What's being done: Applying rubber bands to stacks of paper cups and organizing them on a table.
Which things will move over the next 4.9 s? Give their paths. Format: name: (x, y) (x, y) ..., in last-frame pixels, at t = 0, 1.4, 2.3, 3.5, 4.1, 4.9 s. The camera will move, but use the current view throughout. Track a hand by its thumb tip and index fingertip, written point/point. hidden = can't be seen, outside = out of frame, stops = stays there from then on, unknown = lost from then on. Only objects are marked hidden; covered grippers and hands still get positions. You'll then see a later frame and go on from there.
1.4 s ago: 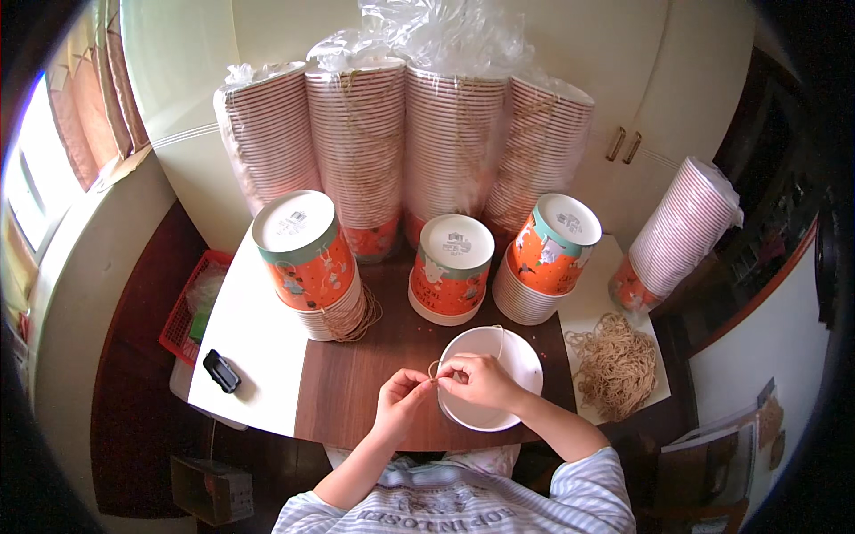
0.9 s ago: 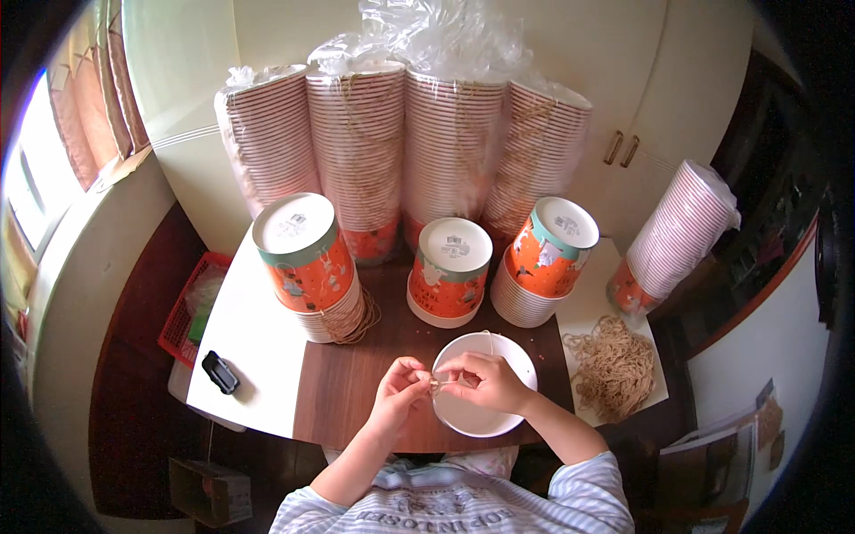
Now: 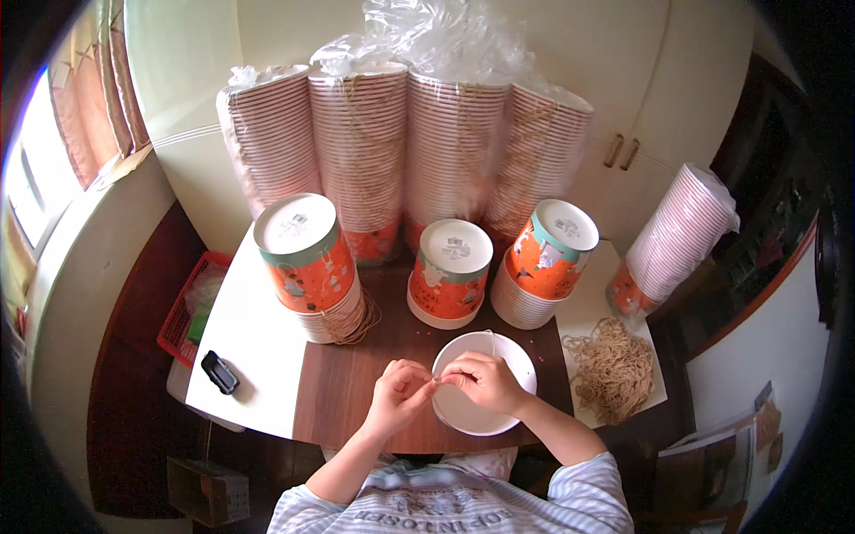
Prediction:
orange paper bucket with white inside: (484, 382) (484, 382) (484, 382) (478, 383) (476, 382) (475, 349)
piece of tan twine: (438, 380) (438, 385) (438, 383) (435, 383) (425, 425) (447, 416)
left hand: (435, 387)/(430, 382) (429, 380)/(434, 382) (428, 384)/(432, 387) (426, 378)/(424, 379) (413, 409)/(409, 405) (426, 427)/(428, 423)
right hand: (446, 379)/(447, 374) (443, 395)/(444, 380) (449, 382)/(448, 378) (447, 390)/(447, 385) (436, 452)/(445, 444) (445, 438)/(448, 435)

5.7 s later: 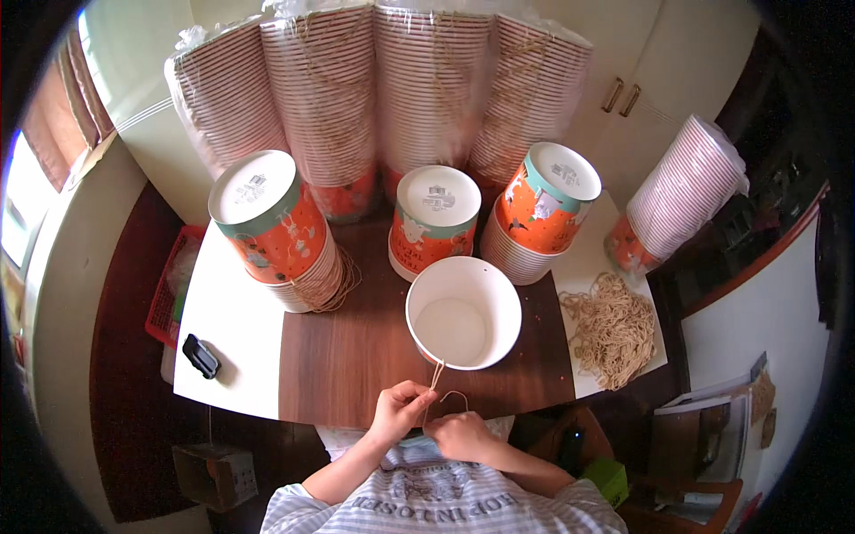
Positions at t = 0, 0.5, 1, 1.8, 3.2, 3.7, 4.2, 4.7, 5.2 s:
orange paper bucket with white inside: (462, 314) (463, 309) (463, 297) (470, 297) (470, 345) stops
piece of tan twine: (433, 388) (429, 402) (427, 397) (448, 391) (421, 320) (453, 323) (423, 315) stops
left hand: (431, 392)/(433, 395) (440, 361)/(444, 364) (440, 344)/(443, 348) (406, 308)/(424, 287) (414, 325)/(413, 321) (444, 348)/(444, 332) (422, 319)/(412, 315) (409, 306)/(417, 305) (409, 314)/(417, 309)
right hand: (435, 435)/(436, 434) (434, 448)/(429, 445) (431, 447)/(428, 444) (465, 461)/(473, 456) (428, 322)/(423, 321) (486, 252)/(467, 264) (426, 322)/(422, 314) stops

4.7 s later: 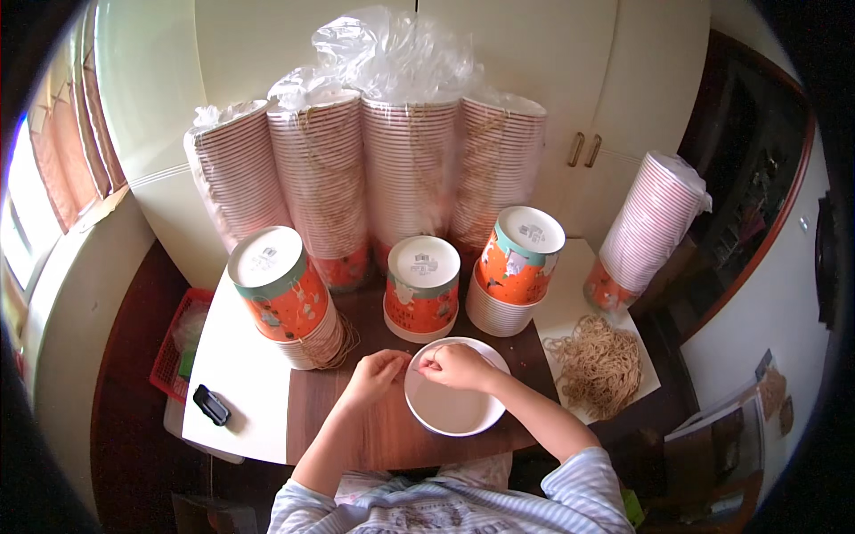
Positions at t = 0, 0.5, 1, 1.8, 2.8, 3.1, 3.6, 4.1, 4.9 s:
orange paper bucket with white inside: (457, 387) (457, 387) (456, 387) (457, 366) (459, 366) (458, 366) stops
piece of tan twine: (417, 360) (414, 364) (412, 366) (443, 373) (434, 383) (432, 399) (422, 404) (422, 396) (419, 397)
left hand: (403, 359)/(410, 359) (403, 367)/(411, 363) (402, 373)/(407, 364) (396, 395)/(403, 397) (422, 385)/(421, 385) (418, 387)/(416, 387) (417, 395)/(412, 391) (413, 397)/(409, 387) (410, 404)/(409, 396)
right hand: (422, 369)/(422, 368) (419, 369)/(421, 366) (417, 370)/(416, 366) (452, 384)/(427, 360) (447, 383)/(451, 380) (444, 400)/(450, 400) (423, 424)/(425, 418) (423, 401)/(422, 386) (426, 401)/(430, 392)

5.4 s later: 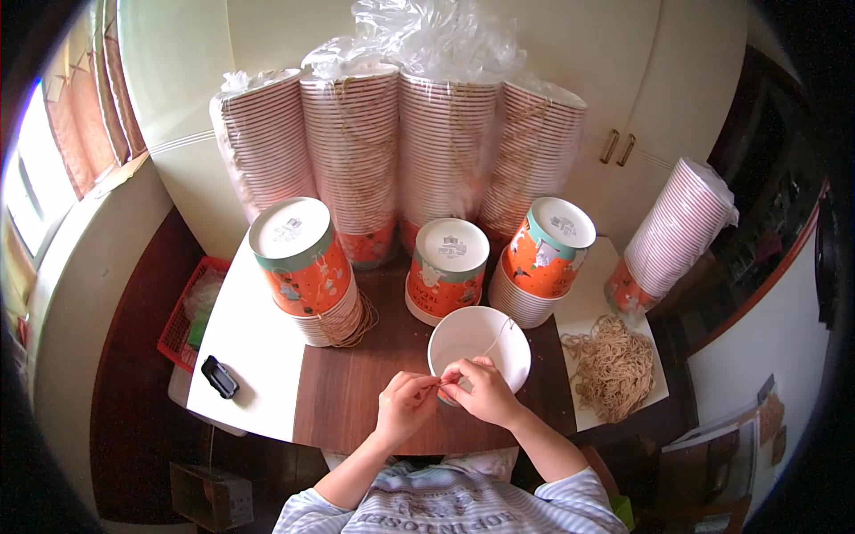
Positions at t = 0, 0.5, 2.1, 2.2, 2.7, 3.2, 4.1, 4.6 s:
piece of tan twine: (440, 383) (439, 385) (442, 386) (442, 386) (442, 385) (445, 386) (451, 384) (474, 404)
left hand: (435, 390)/(435, 380) (429, 390)/(430, 384) (439, 390)/(435, 383) (438, 387)/(435, 384) (425, 376)/(424, 379) (427, 375)/(423, 376) (434, 393)/(431, 389) (429, 406)/(429, 400)
right hand: (444, 387)/(448, 379) (442, 387)/(448, 379) (447, 382)/(450, 378) (449, 381)/(451, 378) (453, 378)/(456, 377) (454, 384)/(457, 381) (459, 378)/(468, 373) (439, 442)/(434, 434)

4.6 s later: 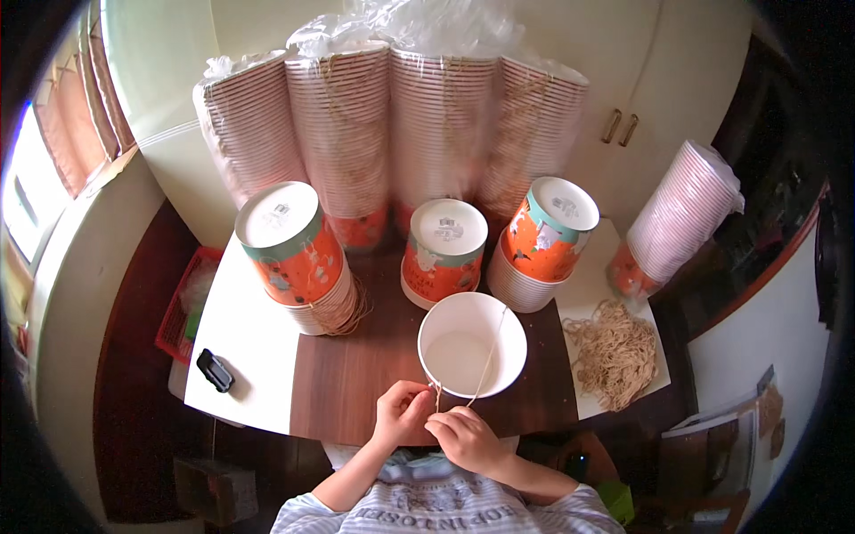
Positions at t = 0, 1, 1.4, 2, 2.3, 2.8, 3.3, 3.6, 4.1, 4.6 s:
orange paper bucket with white inside: (472, 344) (470, 343) (471, 341) (468, 336) (469, 335) (476, 333) (481, 325) (467, 356) (330, 324) (278, 198)
piece of tan twine: (473, 394) (494, 371) (501, 369) (502, 366) (502, 367) (497, 367) (501, 361) (476, 375) (383, 313) (304, 254)
left hand: (427, 395)/(427, 389) (439, 395)/(436, 395) (444, 394)/(447, 392) (438, 387)/(444, 389) (436, 373)/(442, 378) (445, 368)/(450, 372) (445, 360)/(443, 364) (407, 359)/(397, 339) (254, 282)/(269, 283) (244, 225)/(251, 239)
right hand: (438, 433)/(432, 425) (450, 408)/(450, 399) (452, 405)/(455, 400) (455, 406)/(456, 406) (458, 410)/(456, 411) (452, 410)/(455, 412) (473, 382)/(475, 374) (492, 370)/(492, 366) (386, 225)/(377, 234) (338, 201)/(329, 198)

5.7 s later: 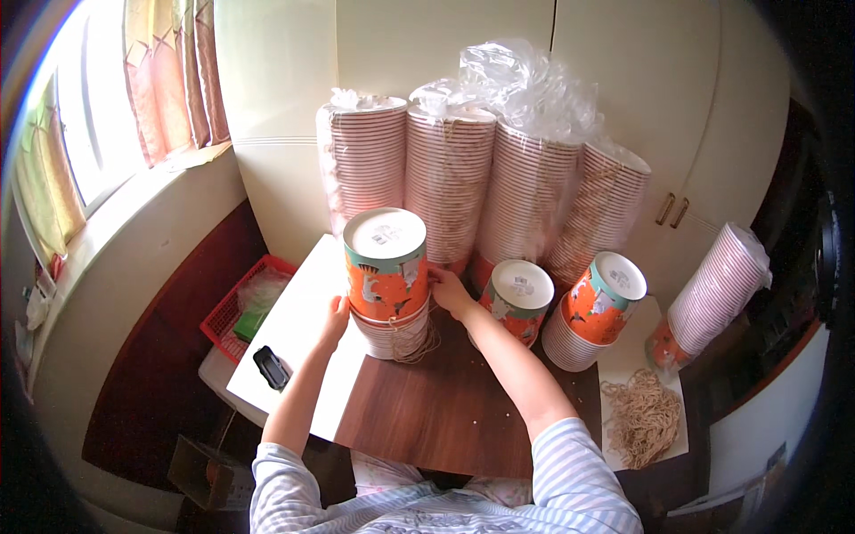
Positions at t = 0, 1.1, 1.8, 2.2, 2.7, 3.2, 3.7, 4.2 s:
orange paper bucket with white inside: (514, 302) (514, 302) (508, 307) (510, 310) (511, 307) (538, 260) (571, 360) (537, 396)
left hand: (344, 294)/(352, 306) (346, 314)/(350, 327) (480, 377)/(480, 355) (484, 377)/(482, 351) (484, 377)/(485, 350) (487, 379)/(483, 353) (469, 361)/(465, 351) (469, 388)/(473, 380)
right hand: (426, 280)/(415, 265) (434, 292)/(435, 274) (509, 305)/(513, 304) (508, 308)/(511, 308) (508, 301)/(512, 301) (568, 257)/(577, 260) (603, 364)/(591, 349) (582, 407)/(580, 405)

